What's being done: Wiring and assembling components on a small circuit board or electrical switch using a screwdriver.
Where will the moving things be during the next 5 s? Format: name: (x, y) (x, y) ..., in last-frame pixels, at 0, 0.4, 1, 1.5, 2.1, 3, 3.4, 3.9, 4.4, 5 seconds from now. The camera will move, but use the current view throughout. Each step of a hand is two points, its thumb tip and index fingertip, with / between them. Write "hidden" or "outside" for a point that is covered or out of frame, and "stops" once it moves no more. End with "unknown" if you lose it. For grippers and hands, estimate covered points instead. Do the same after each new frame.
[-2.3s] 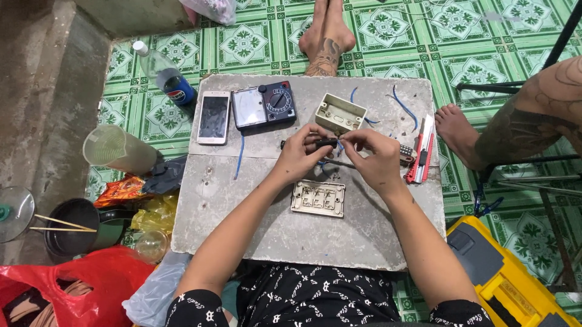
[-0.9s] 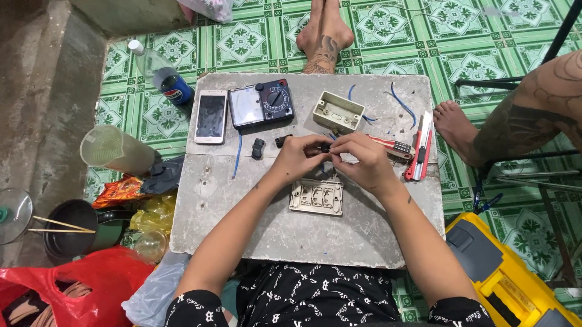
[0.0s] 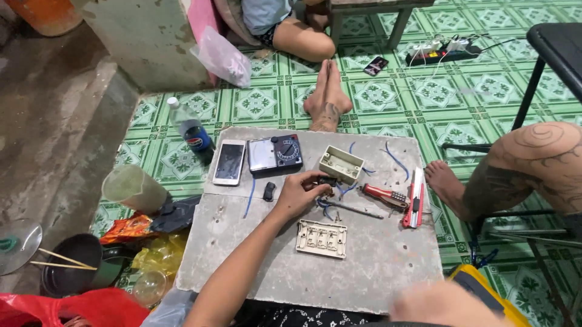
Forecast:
black switch module: (326, 182) (325, 178) (318, 173) (322, 175) (328, 183) (335, 187) stops
thin metal screwdriver: (353, 210) (353, 210) (339, 205) (349, 194) (361, 180) (387, 176) (378, 184) (369, 184) (365, 185) (366, 173)
left hand: (326, 189)/(326, 177) (326, 186)/(324, 173) (320, 180)/(318, 166) (322, 180)/(321, 168) (327, 189)/(329, 176) (335, 195)/(331, 184) (336, 195)/(333, 185) (339, 198)/(333, 185) stops

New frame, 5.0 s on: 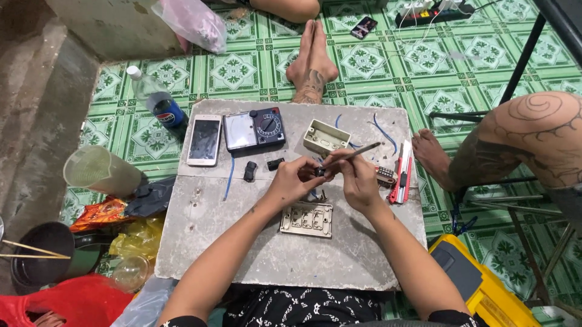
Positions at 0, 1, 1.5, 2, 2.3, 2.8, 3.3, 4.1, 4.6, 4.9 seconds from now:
right hand: (340, 157)/(328, 155) (337, 160)/(336, 159) (334, 160)/(336, 159) (336, 158)/(332, 151) (334, 161)/(331, 154) (336, 160)/(328, 152) (344, 158)/(334, 151) (340, 158)/(339, 159) (337, 158)/(339, 159) (340, 157)/(334, 161)

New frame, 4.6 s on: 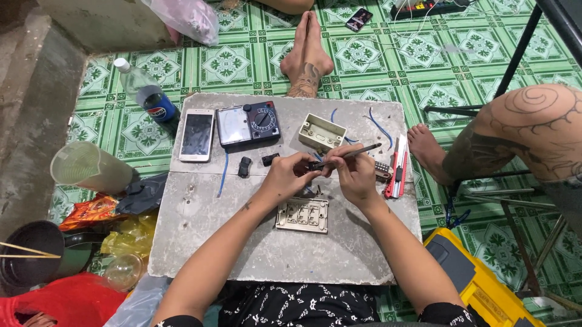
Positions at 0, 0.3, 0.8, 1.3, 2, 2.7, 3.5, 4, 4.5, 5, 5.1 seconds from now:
thin metal screwdriver: (348, 154) (347, 157) (348, 158) (350, 155) (339, 163) (344, 160) stops
right hand: (332, 154)/(334, 155) (335, 154)/(329, 157) (337, 156)/(329, 158) (339, 152)/(335, 152) (320, 162)/(321, 160) (327, 159)/(317, 143) (328, 158)/(322, 149) (323, 156)/(320, 152) (325, 158)/(326, 154) stops

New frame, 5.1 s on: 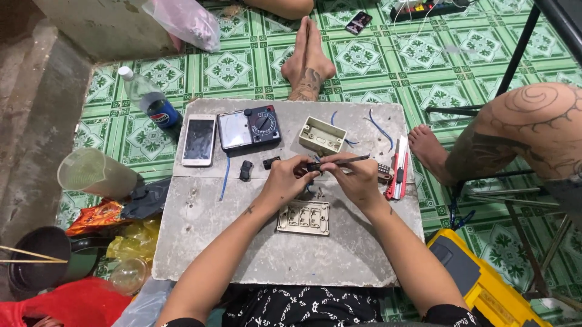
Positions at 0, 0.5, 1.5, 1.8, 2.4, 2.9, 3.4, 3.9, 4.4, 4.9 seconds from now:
black switch module: (312, 166) (296, 147) (287, 143) (287, 144) (284, 142) (288, 144) (293, 150) (303, 159) stops
thin metal screwdriver: (343, 161) (326, 172) (302, 189) (301, 191) (303, 197) (311, 185) (320, 170) (323, 180) (323, 184) (364, 143)
left hand: (315, 174)/(311, 163) (298, 154)/(294, 141) (291, 146)/(289, 137) (288, 143)/(290, 136) (284, 141)/(288, 136) (287, 145)/(290, 142) (290, 147)/(297, 147) (303, 157)/(305, 159) (304, 157)/(306, 158) (300, 152)/(308, 151)
right hand: (322, 163)/(324, 161) (322, 175)/(314, 163) (307, 186)/(306, 180) (307, 189)/(306, 179) (307, 183)/(306, 179) (303, 189)/(305, 185) (311, 175)/(310, 171) (313, 165)/(314, 165) (314, 167)/(313, 165) (360, 147)/(358, 138)

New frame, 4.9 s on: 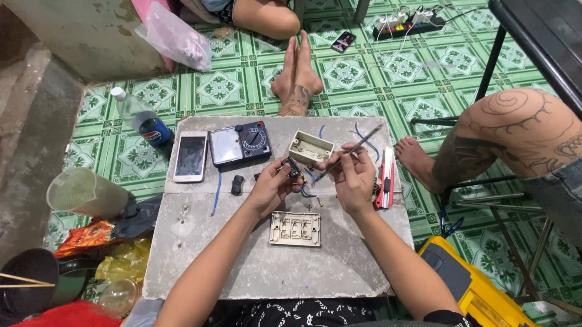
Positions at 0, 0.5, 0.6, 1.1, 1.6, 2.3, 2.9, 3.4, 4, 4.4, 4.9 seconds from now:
thin metal screwdriver: (349, 152) (345, 162) (344, 163) (338, 165) (335, 167) (335, 164) (342, 162) (338, 166) stops
right hand: (345, 155)/(344, 147) (339, 164)/(339, 161) (337, 165)/(337, 163) (333, 168)/(329, 160) (327, 169)/(325, 163) (326, 165)/(329, 160) (337, 165)/(335, 156) (325, 169)/(330, 164) (322, 167)/(333, 158) (324, 164)/(328, 162) (322, 166)/(324, 160)

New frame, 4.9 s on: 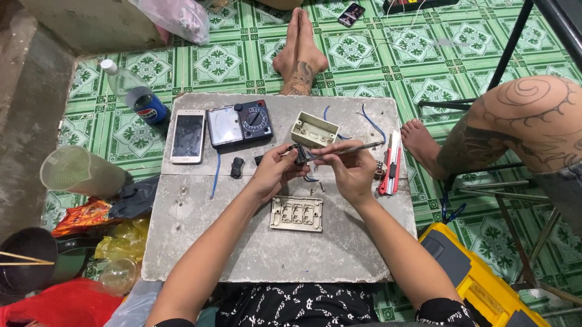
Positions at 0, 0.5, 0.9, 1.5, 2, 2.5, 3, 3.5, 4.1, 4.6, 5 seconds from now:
black switch module: (301, 155) (300, 154) (301, 156) (285, 150) (296, 164) (295, 184) (281, 206) (278, 207) (276, 206) (275, 211) (268, 203)
thin metal screwdriver: (345, 151) (344, 148) (346, 148) (313, 172) stops
cream switch faceplate: (296, 214) (296, 214) (296, 214) (296, 214) (296, 214) (296, 214) (284, 206) (281, 205) (285, 203) (286, 209) (279, 201)
left hand: (296, 149)/(302, 151) (296, 148)/(302, 151) (297, 149)/(301, 151) (289, 148)/(290, 146) (309, 173)/(301, 157) (283, 234)/(280, 196) (279, 230)/(272, 197) (276, 228)/(272, 195) (277, 228)/(272, 195) (271, 233)/(274, 200) (267, 224)/(267, 192)
right hand: (329, 151)/(332, 145) (331, 148)/(330, 138) (323, 150)/(328, 150) (320, 179)/(320, 170) (309, 183)/(301, 156) (305, 195)/(296, 171) (287, 218)/(284, 197) (283, 216)/(281, 198) (292, 199)/(290, 191) (339, 180)/(334, 176) (337, 179)/(335, 179)

